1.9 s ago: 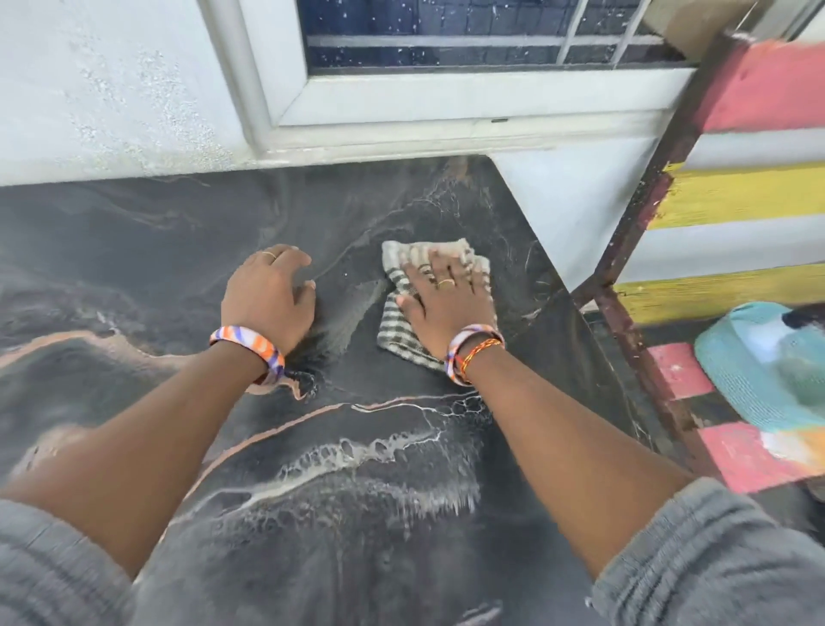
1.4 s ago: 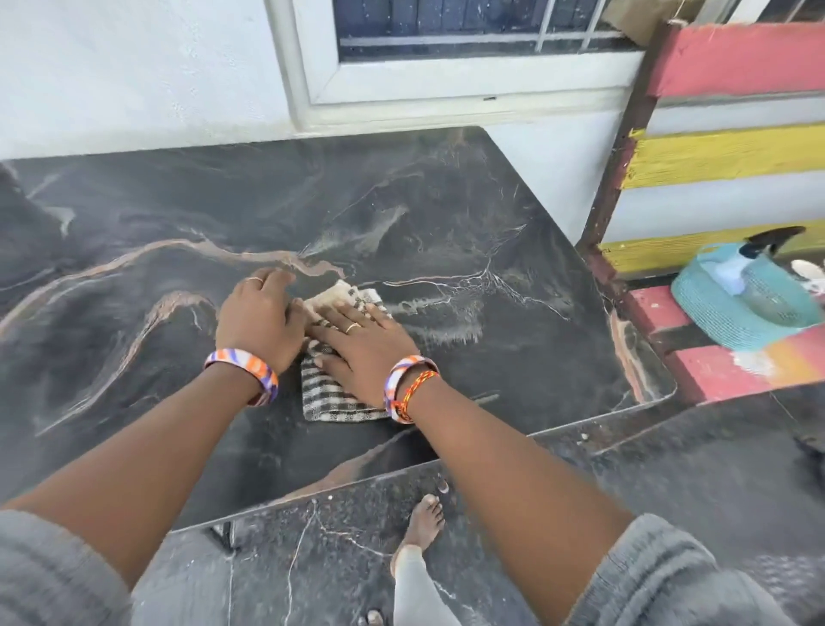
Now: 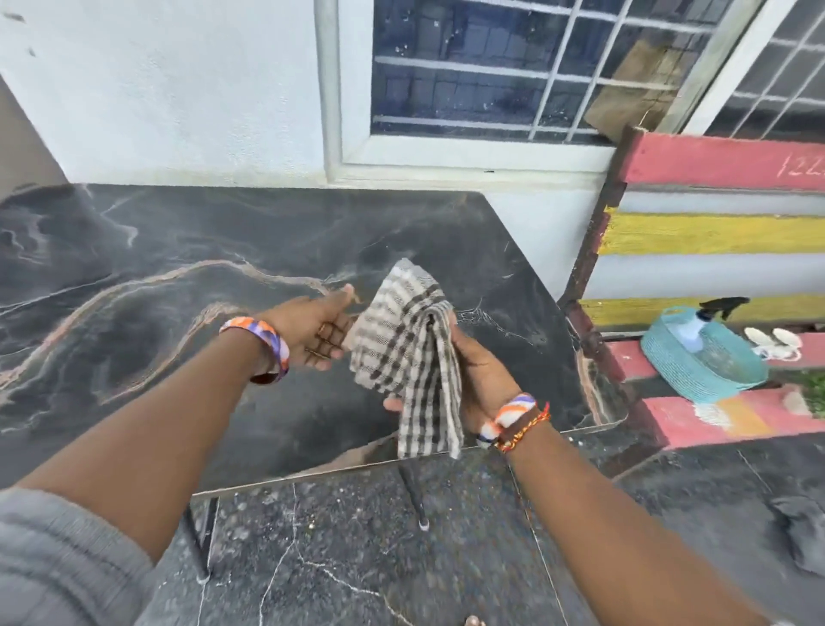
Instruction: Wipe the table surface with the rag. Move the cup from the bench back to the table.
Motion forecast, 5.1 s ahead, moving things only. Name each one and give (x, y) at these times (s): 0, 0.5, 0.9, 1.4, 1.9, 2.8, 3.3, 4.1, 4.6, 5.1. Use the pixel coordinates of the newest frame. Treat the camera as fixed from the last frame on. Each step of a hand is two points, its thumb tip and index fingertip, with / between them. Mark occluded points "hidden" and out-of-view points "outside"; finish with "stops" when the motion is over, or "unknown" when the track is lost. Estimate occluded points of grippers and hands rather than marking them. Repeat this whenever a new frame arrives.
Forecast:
checkered rag: (410, 355) (737, 378) (786, 361) (695, 304) (713, 304) (715, 376) (707, 375) (727, 378) stops
white ceramic cup: (761, 343) (761, 343) (761, 343) (761, 343) (761, 343) (761, 343) (761, 343) (761, 343) (747, 347) (735, 350)
left hand: (355, 287)/(351, 332) (803, 313)/(753, 339) (790, 326)/(792, 326) (694, 292)/(684, 277) (713, 286)/(692, 288) (699, 374)/(683, 365) (697, 385)/(682, 385) outside/(815, 335) (765, 361)/(743, 356) (765, 359)/(717, 348)
right hand: (435, 323)/(389, 331) (738, 352)/(751, 318) (822, 348)/outside (717, 305)/(710, 301) (726, 294)/(711, 308) (734, 367)/(719, 364) (738, 379)/(727, 383) outside outside (815, 357)/(820, 350)

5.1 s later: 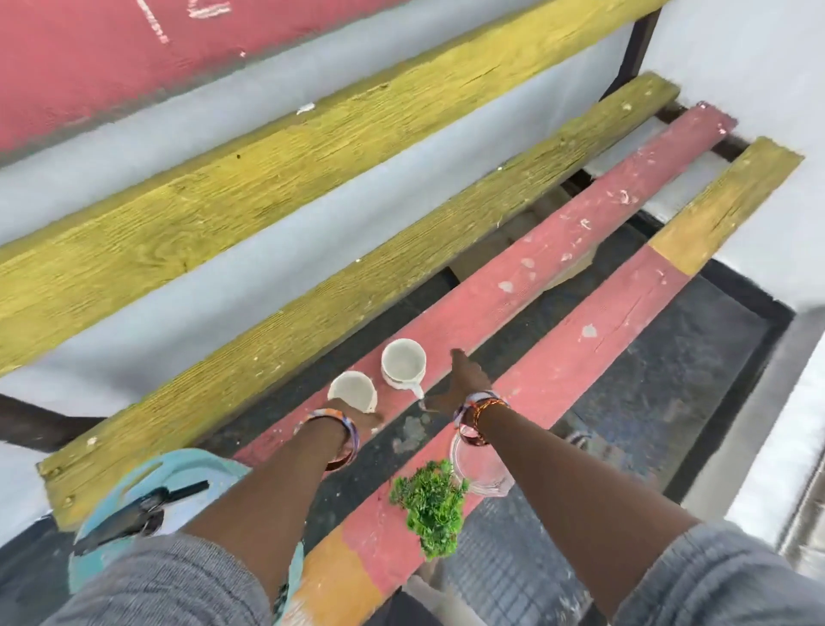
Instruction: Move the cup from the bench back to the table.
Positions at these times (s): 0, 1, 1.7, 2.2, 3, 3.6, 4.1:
white ceramic cup: (352, 394) (244, 454) hidden hidden hidden hidden hidden
white ceramic cup: (404, 364) (376, 425) hidden hidden hidden hidden hidden
left hand: (381, 411)/(331, 400) (287, 464)/(235, 380) unknown
right hand: (428, 398)/(450, 353) (332, 455)/(392, 380) unknown

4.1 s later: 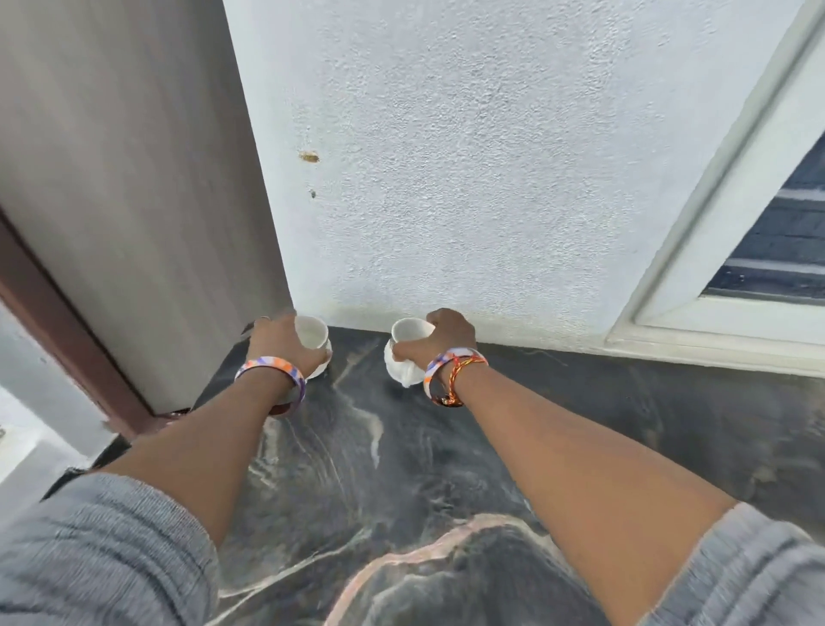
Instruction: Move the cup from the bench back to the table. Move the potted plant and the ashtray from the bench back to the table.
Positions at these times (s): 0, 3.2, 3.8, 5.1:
left hand: (329, 337)/(306, 330) outside outside unknown

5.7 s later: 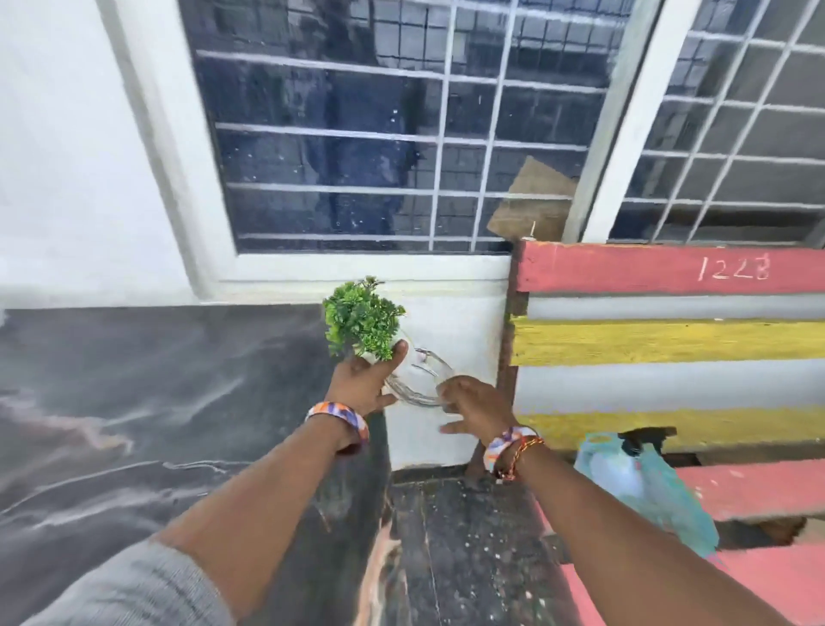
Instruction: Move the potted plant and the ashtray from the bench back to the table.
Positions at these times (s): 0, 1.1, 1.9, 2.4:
small green potted plant: (365, 323) (222, 293) (259, 293) (261, 293)
clear glass ashtray: (420, 377) (311, 317) (325, 315) (327, 314)
left hand: (403, 345)/(392, 352) (228, 321)/(215, 302) (261, 313)/(253, 303) (266, 314)/(254, 304)
right hand: (440, 394)/(437, 396) (322, 305)/(330, 319) (315, 316)/(331, 328) (321, 314)/(338, 325)

